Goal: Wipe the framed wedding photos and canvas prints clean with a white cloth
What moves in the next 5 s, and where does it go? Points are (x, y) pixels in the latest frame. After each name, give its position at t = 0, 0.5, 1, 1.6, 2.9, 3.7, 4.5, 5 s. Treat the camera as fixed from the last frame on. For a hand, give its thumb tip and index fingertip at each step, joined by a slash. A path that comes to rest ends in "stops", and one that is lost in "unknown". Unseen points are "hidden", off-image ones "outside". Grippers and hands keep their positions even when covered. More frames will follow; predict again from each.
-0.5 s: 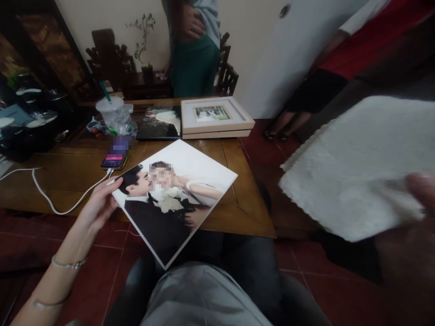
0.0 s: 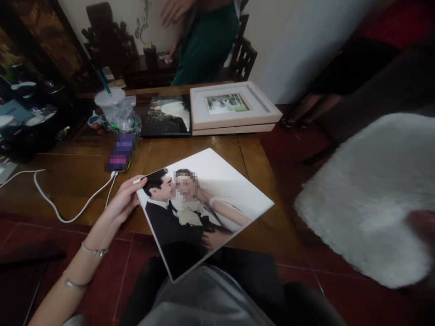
white cloth: hidden (302, 172) (256, 179) (257, 178) (253, 180) (243, 161) (236, 151) (235, 148)
white canvas print of wedding couple: (197, 206) (204, 192) (207, 179) stops
left hand: (152, 181)/(149, 181) (166, 161)/(164, 164) (179, 173)/(166, 156) (178, 170)/(170, 160) (182, 179)/(182, 165) (182, 180)/(183, 170) (179, 178)/(183, 170) (179, 178)/(182, 170)

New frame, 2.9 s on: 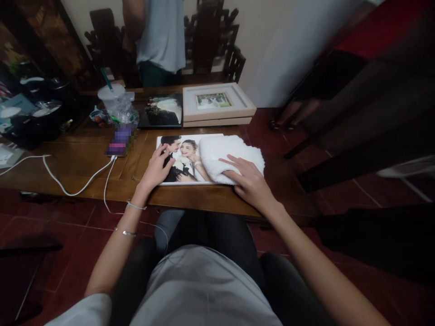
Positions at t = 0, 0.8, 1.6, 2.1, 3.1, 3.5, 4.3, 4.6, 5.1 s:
white cloth: (230, 158) (223, 144) (219, 137) (218, 135) (220, 164) (218, 133) (219, 156) (217, 134) (222, 181)
right hand: (238, 179)/(217, 176) (227, 162)/(205, 157) (219, 153)/(204, 146) (218, 150)/(203, 144) (234, 183)/(210, 180) (221, 139)/(204, 135) (230, 172)/(207, 168) (219, 142)/(203, 137) (235, 204)/(210, 201)

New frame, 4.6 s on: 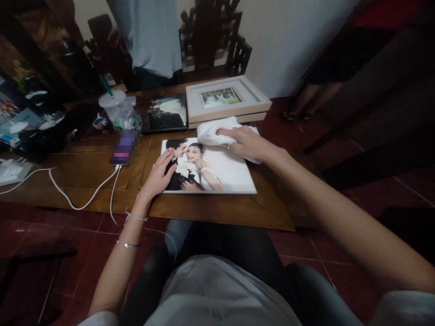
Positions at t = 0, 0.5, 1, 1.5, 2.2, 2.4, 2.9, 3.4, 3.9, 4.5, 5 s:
white cloth: (226, 136) (237, 191) (220, 138) (217, 180) (205, 139) (207, 155) (209, 153) (210, 149) (217, 192) (216, 152) (211, 162)
right hand: (230, 145)/(211, 140) (255, 218)/(225, 214) (218, 149)/(201, 144) (222, 207)/(197, 198) (201, 150)/(187, 147) (206, 175)/(188, 170) (216, 173)/(195, 170) (210, 172)/(192, 167) (234, 219)/(203, 217) (215, 178)/(196, 171) (215, 179)/(194, 174)

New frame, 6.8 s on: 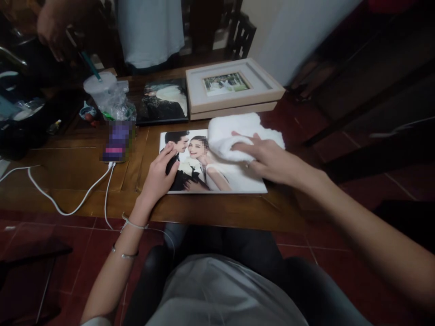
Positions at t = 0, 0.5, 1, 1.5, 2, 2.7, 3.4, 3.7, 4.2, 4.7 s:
white cloth: (243, 139) (249, 163) (240, 134) (250, 185) (237, 130) (245, 183) (242, 170) (245, 187) (230, 129) (243, 193)
right hand: (250, 162)/(225, 157) (269, 184)/(243, 182) (248, 146)/(229, 144) (280, 211)/(245, 206) (241, 139)/(229, 139) (265, 209)/(233, 205) (251, 200)/(222, 193) (268, 218)/(231, 212) (230, 144)/(209, 139) (258, 230)/(222, 222)

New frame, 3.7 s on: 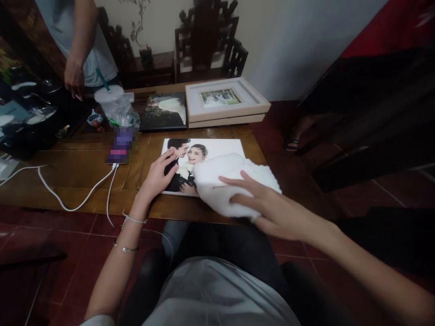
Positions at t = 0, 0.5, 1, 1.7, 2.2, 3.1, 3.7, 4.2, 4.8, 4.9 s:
white cloth: (235, 185) (223, 136) (233, 190) (223, 153) (216, 152) (214, 172) (210, 158) (213, 160) (211, 192) (225, 182)
left hand: (178, 166)/(181, 155) (178, 166)/(182, 155) (179, 165)/(181, 152) (178, 163)/(181, 150) (176, 164)/(179, 151) (172, 163)/(178, 150) (170, 162)/(178, 150) (172, 162)/(179, 150) (171, 159)/(176, 145) (176, 163)/(179, 148)
right hand: (255, 212)/(223, 207) (223, 149)/(205, 144) (247, 224)/(215, 216) (221, 175)/(200, 167) (218, 171)/(198, 169) (220, 194)/(195, 188) (208, 182)/(188, 175) (218, 181)/(193, 176) (229, 220)/(196, 218) (244, 208)/(211, 202)

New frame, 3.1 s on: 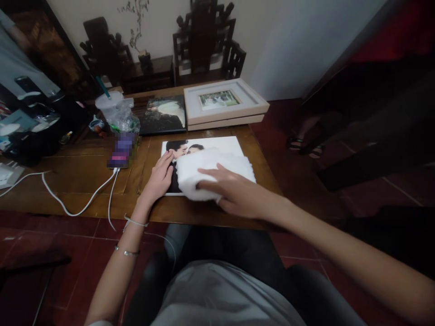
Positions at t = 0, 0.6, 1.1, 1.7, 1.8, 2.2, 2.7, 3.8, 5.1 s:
white cloth: (213, 175) (209, 161) (212, 163) (211, 195) (225, 185) (210, 140) (210, 140) hidden (226, 147)
right hand: (219, 197)/(195, 191) (208, 185)/(187, 178) (217, 184)/(193, 179) (229, 224)/(197, 222) (244, 211)/(211, 205) (199, 155)/(187, 154) (204, 148)/(194, 148) unknown

